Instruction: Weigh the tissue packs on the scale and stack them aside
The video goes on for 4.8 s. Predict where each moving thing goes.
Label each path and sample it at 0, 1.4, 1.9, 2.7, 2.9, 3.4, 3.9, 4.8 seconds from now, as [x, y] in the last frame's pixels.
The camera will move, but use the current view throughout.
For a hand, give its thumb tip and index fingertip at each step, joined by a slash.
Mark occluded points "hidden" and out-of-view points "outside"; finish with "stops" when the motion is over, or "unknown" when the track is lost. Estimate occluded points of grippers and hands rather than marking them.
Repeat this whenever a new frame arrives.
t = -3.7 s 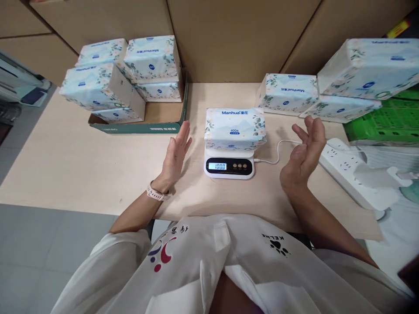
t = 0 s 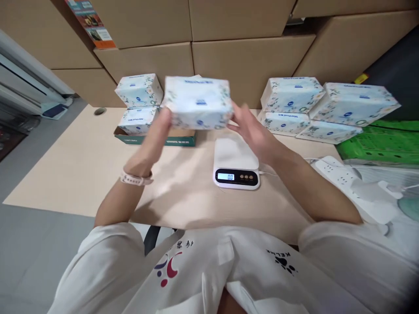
floral Manhua tissue pack: [198, 103] [240, 143] [240, 143] [240, 143] [240, 143] [363, 81] [372, 75] [372, 75]
floral Manhua tissue pack: [220, 113] [220, 113] [220, 113] [220, 113] [220, 113] [220, 113] [220, 113] [248, 117]
right hand: [236, 100]/[213, 100] [294, 157]/[273, 146] [297, 158]/[275, 146] [287, 159]/[268, 149] [273, 162]/[263, 147] unknown

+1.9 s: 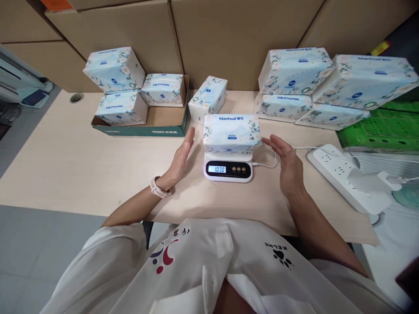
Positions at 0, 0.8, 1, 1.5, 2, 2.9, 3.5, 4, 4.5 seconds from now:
floral Manhua tissue pack: [231, 133] [231, 133] [231, 133] [385, 49] [394, 42] stops
floral Manhua tissue pack: [208, 98] [208, 98] [208, 98] [208, 98] [208, 98] [238, 103] [234, 130] stops
left hand: [186, 140]/[194, 124] [189, 141]/[195, 125] [195, 144]/[197, 126] [325, 78]/[325, 46] [316, 52]/[315, 31] [233, 79]/[240, 70] [209, 101]/[229, 108] [183, 122]/[195, 117] [176, 141]/[196, 129]
right hand: [292, 149]/[270, 135] [281, 151]/[262, 139] [266, 154]/[257, 137] unknown

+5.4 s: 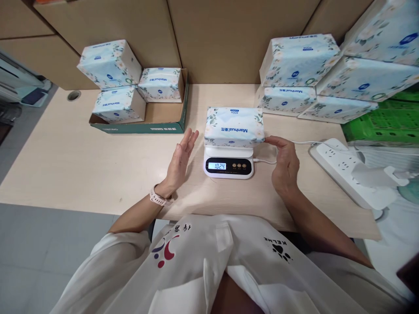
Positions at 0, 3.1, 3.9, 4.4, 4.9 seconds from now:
floral Manhua tissue pack: [119, 105] [127, 109] [220, 113] [234, 128] [234, 128]

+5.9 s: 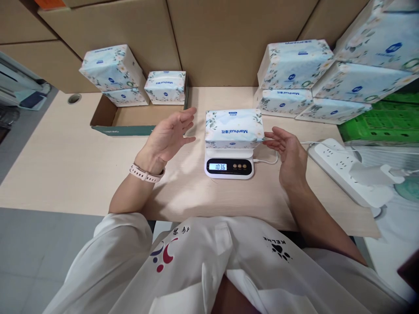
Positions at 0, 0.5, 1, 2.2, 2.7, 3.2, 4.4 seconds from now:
floral Manhua tissue pack: [234, 128] [234, 128] [234, 128] [245, 109] [310, 14] [320, 30] [320, 30]
floral Manhua tissue pack: [166, 88] [166, 88] [166, 88] [166, 88] [166, 88] [166, 88] [157, 103]
right hand: [292, 136]/[271, 129] [292, 135]/[271, 129] [287, 135]/[269, 131] [258, 139]/[252, 123] [316, 21]/outside [322, 41]/outside [158, 90]/[164, 87]

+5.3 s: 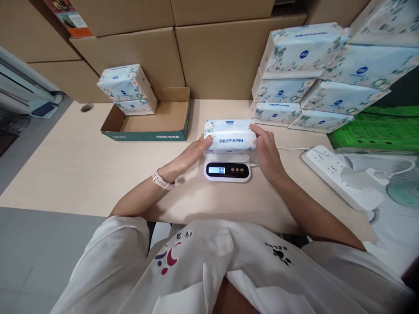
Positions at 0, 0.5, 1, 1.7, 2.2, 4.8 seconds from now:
floral Manhua tissue pack: [230, 137] [230, 135] [230, 135] [230, 135] [230, 135] [283, 128]
left hand: [215, 134]/[222, 134] [183, 118]/[192, 115] [175, 116]/[184, 119] [179, 120]/[187, 121] [184, 121]/[191, 121] [281, 135]/[274, 128]
right hand: [258, 136]/[248, 125] [290, 147]/[294, 126] [286, 149]/[290, 128] [288, 148]/[288, 129] [288, 147]/[287, 130] [288, 144]/[310, 128]

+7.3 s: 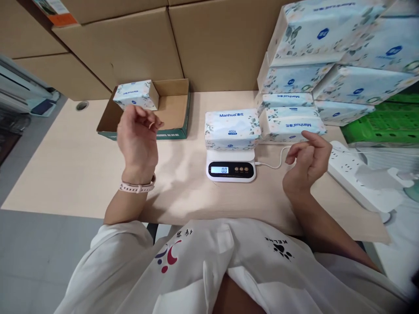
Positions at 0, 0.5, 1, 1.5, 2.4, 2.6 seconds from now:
floral Manhua tissue pack: [232, 129] [232, 129] [232, 129] [232, 129] [232, 129] [245, 118]
left hand: [132, 97]/[143, 119] [112, 101]/[123, 133] [117, 102]/[124, 134] [124, 102]/[131, 132] [197, 123]/[214, 128] [222, 122]/[238, 116]
right hand: [308, 145]/[299, 134] [314, 148]/[307, 134] [315, 148]/[308, 134] [310, 148]/[303, 134] [258, 155]/[256, 130] [267, 158]/[277, 121]

